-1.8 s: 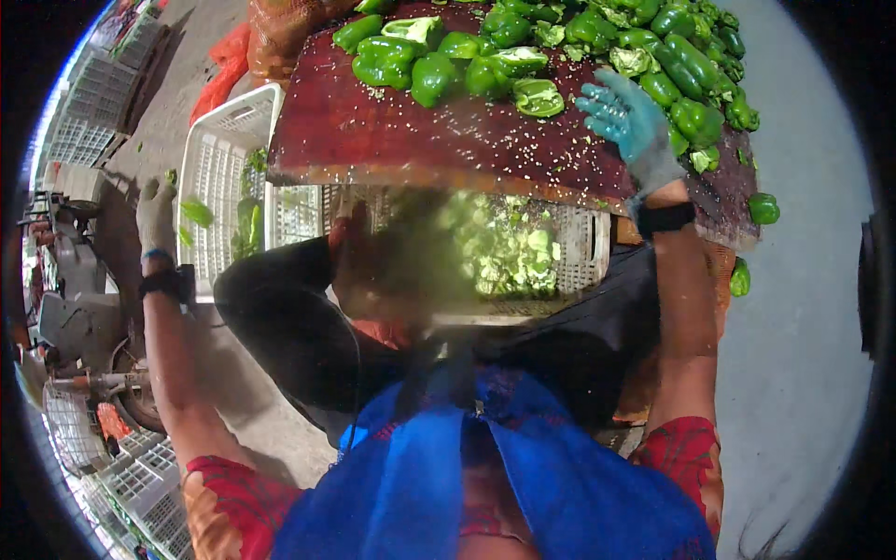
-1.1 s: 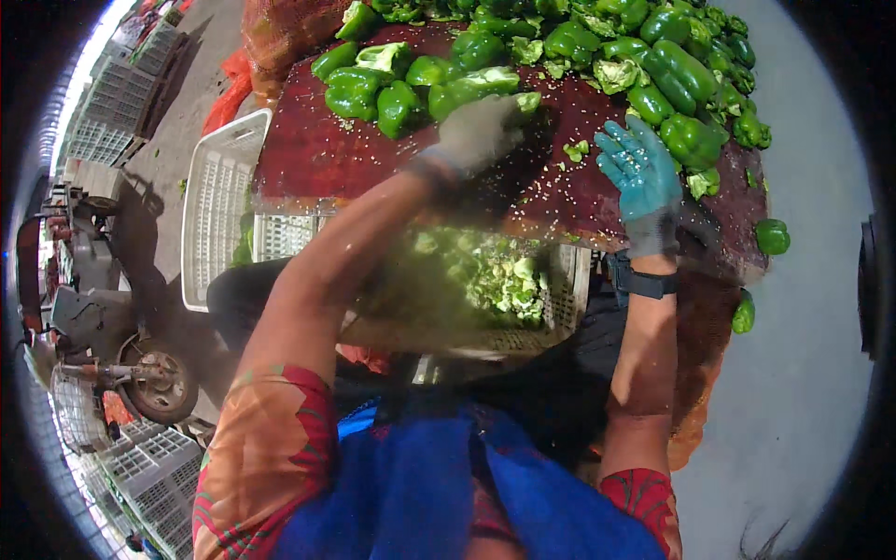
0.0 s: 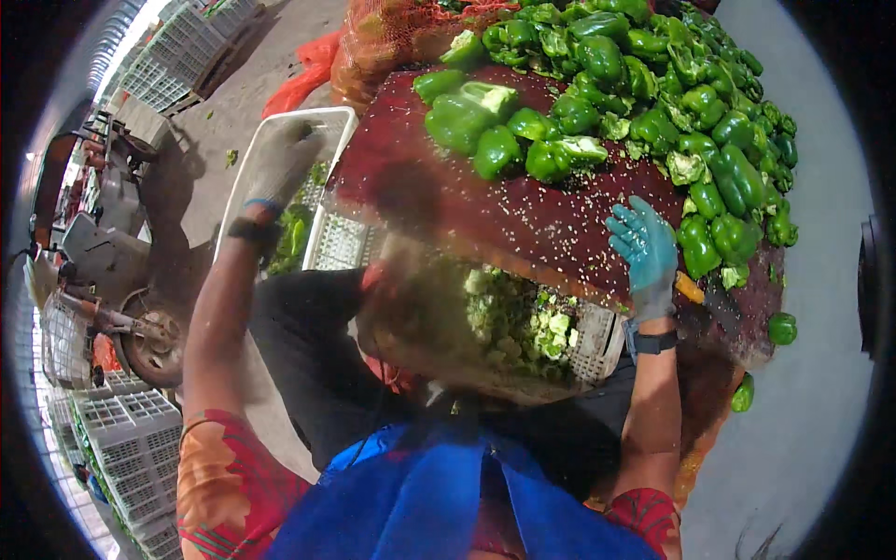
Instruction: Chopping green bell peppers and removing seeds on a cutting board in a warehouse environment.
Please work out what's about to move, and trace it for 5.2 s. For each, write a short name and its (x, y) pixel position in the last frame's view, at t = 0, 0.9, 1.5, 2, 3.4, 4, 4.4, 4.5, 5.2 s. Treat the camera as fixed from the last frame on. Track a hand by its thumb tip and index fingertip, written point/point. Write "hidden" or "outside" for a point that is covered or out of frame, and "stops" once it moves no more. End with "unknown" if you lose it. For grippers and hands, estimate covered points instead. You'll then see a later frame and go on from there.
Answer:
large green pepper half: (487, 99) (599, 163) (615, 178) (659, 182) (622, 150) (498, 95) (608, 116) (589, 54) (476, 141)
left hand: (319, 134)/(316, 128) (585, 153)/(598, 143) (601, 152)/(617, 136) (593, 164)/(596, 122) (588, 177)/(610, 86) (489, 132)/(499, 122) (527, 118)/(535, 61) (525, 108)/(526, 50) (487, 185)/(485, 173)
right hand: (651, 211)/(632, 200) (642, 187)/(604, 175) (670, 188)/(631, 178) (702, 193)/(684, 178) (660, 147)/(631, 136) (681, 110)/(652, 99) (639, 90)/(614, 76) (645, 101)/(625, 94) (525, 165)/(519, 130)

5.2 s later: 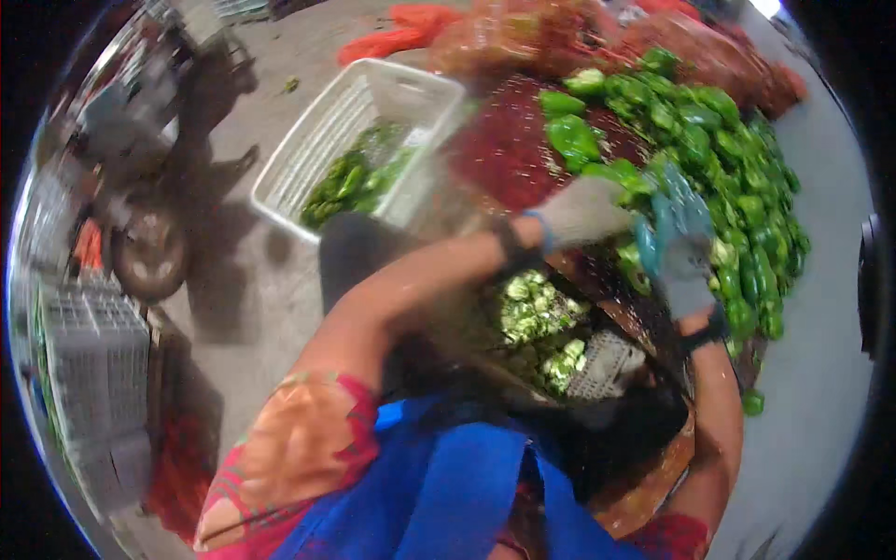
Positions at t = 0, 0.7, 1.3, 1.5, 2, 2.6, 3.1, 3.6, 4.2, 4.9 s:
large green pepper half: (619, 181) (365, 77) hidden hidden hidden hidden hidden hidden hidden hidden
green pepper half: (595, 182) (595, 182) (611, 190) (608, 175) (616, 213) (623, 211) (630, 221) (760, 195) (704, 210) (555, 122)
left hand: (624, 221)/(615, 209) (358, 104)/(350, 72) (602, 199)/(617, 173) (603, 182)/(607, 160) (609, 215)/(606, 201) (618, 212)/(610, 193) (593, 186)/(595, 158) (604, 137)/(613, 140) (652, 175)/(650, 147) (552, 122)/(559, 113)
right hand: (650, 217)/(659, 190) (671, 300)/(676, 282) (620, 252)/(611, 242) (636, 240)/(627, 231) (633, 218)/(625, 208) (628, 209)/(624, 207) (649, 221)/(647, 209) (733, 221)/(742, 189) (713, 219)/(725, 193) (704, 239)/(695, 214)

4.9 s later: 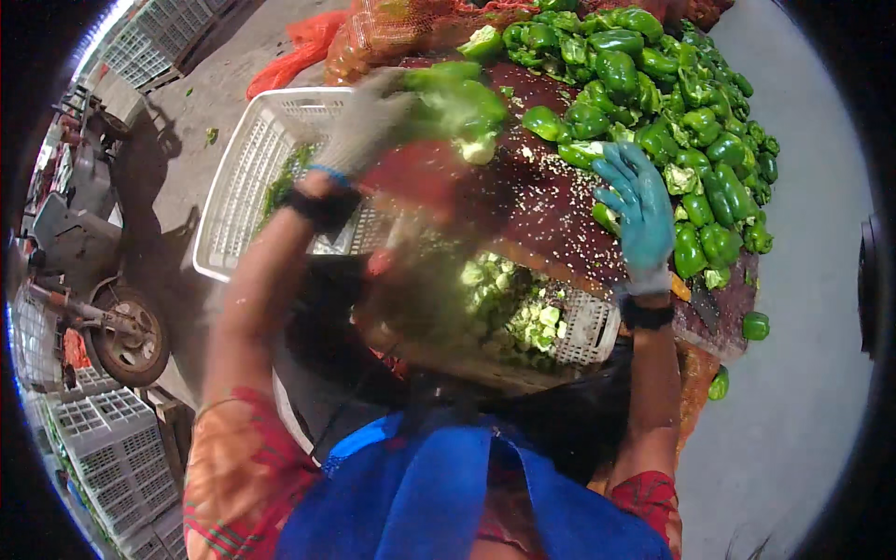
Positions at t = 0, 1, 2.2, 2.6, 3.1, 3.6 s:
pale pepper core: (477, 147) (547, 156) (572, 226) (585, 218) (558, 225) (551, 233)
left hand: (429, 103)/(439, 89) (551, 174)/(549, 150) (552, 251)/(574, 229) (534, 192)/(540, 186) (569, 245)/(571, 221) (556, 249)/(561, 231)
right hand: (641, 175)/(625, 148) (560, 183)/(540, 167) (573, 222)/(555, 215) (607, 207)/(574, 195) (581, 216)/(577, 196) (572, 223)/(552, 213)

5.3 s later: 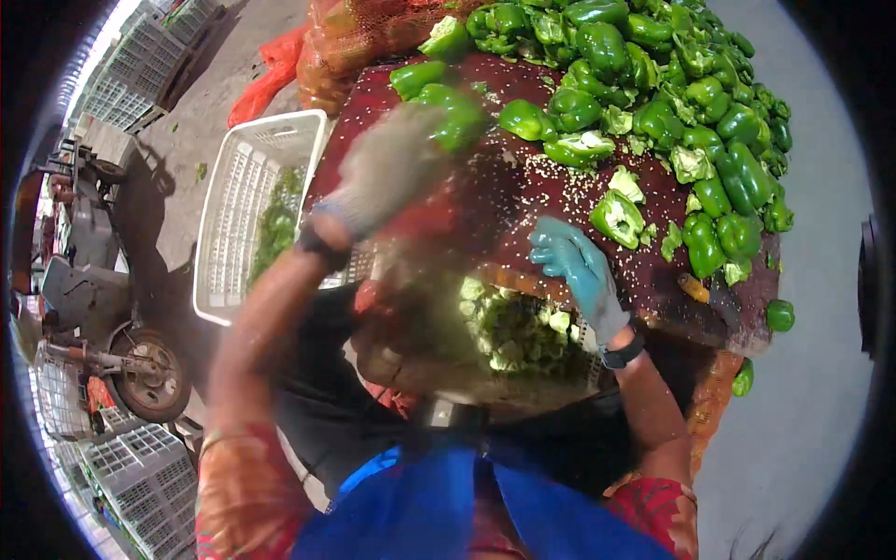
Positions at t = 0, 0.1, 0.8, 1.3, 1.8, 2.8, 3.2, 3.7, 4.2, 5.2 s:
green pepper half: (525, 120) (536, 127) (581, 217) (593, 209) (579, 225) (590, 276) (593, 291) (609, 248) (597, 249) (626, 261)
left hand: (431, 161)/(438, 116) (524, 140)/(536, 103) (576, 220)/(568, 174) (580, 248)/(589, 211) (580, 261)/(580, 229) (581, 303)/(592, 287) (571, 316)/(584, 295) (557, 282)/(555, 257) (570, 245)/(564, 232) (615, 249)/(611, 255)
right hand: (562, 244)/(547, 228) (575, 238)/(560, 220) (599, 221)/(589, 200) (601, 220)/(588, 194) (588, 239)/(576, 206) (580, 258)/(557, 235) (583, 245)/(552, 238) (645, 219)/(630, 188) (613, 226)/(601, 197) (650, 226)/(635, 192)

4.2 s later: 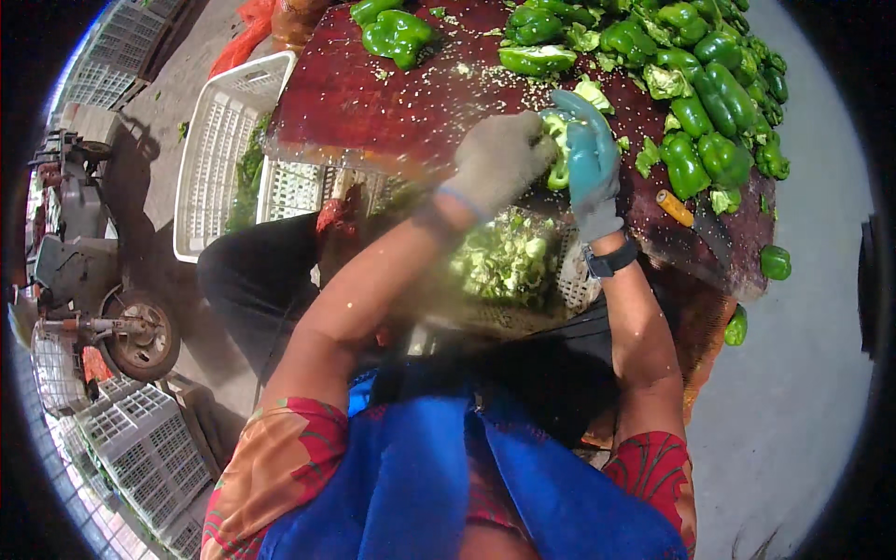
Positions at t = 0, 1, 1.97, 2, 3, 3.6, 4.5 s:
green pepper half: (557, 148) (580, 147) (576, 147) (573, 145) (565, 137) (546, 100) hidden
left hand: (531, 150)/(526, 138) (565, 133)/(564, 143) (467, 179)/(472, 164) (463, 160)/(467, 141) (561, 169)/(581, 118) (567, 138)/(571, 95) (227, 114)/(221, 100)
right hand: (573, 124)/(559, 98) (611, 119)/(593, 88) (622, 122)/(599, 91) (620, 121)/(598, 92) (571, 132)/(553, 110) (600, 115)/(581, 92) (608, 114)/(585, 100)

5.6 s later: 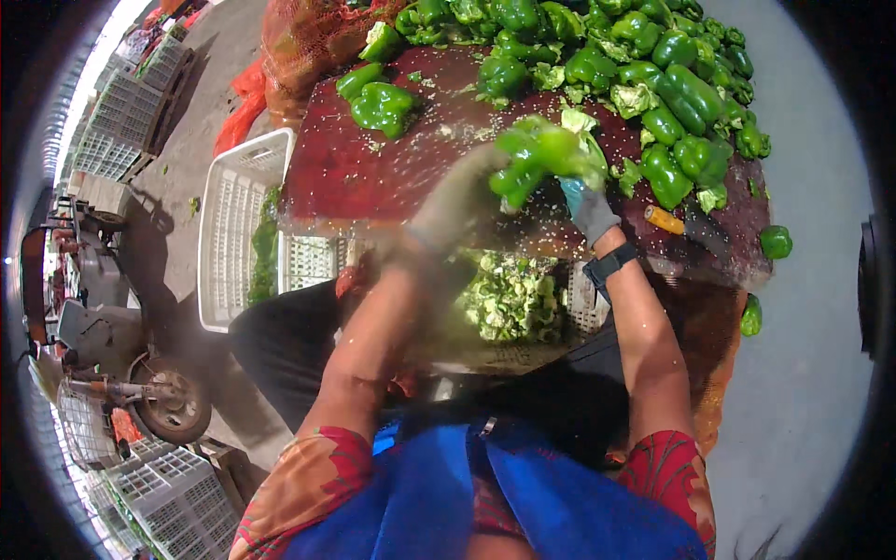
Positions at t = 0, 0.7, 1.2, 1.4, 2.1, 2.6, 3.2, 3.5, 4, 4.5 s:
green pepper half: (539, 157) (549, 141) (564, 151) (561, 160) (563, 163) (527, 163) (258, 231) hidden hidden hidden
green bell pepper: (501, 77) (501, 77) (501, 77) (501, 77) (501, 77) (501, 77) (501, 77) (517, 73) (524, 129) (529, 172)
left hand: (510, 156)/(536, 139) (539, 199)/(538, 154) (539, 176)/(527, 141) (546, 172)/(541, 145) (468, 147)/(458, 131) (535, 200)/(523, 164) (410, 144)/(404, 130) (520, 91)/(504, 59) (522, 157)/(518, 117) (538, 209)/(514, 140)
right hand: (569, 151)/(555, 135) (560, 169)/(557, 136) (592, 146)/(573, 125) (592, 152)/(575, 133) (605, 142)/(580, 125) (579, 149)/(553, 140) (579, 157)/(561, 153) (575, 158)/(555, 154) (561, 141)/(558, 132) (548, 159)/(541, 130)

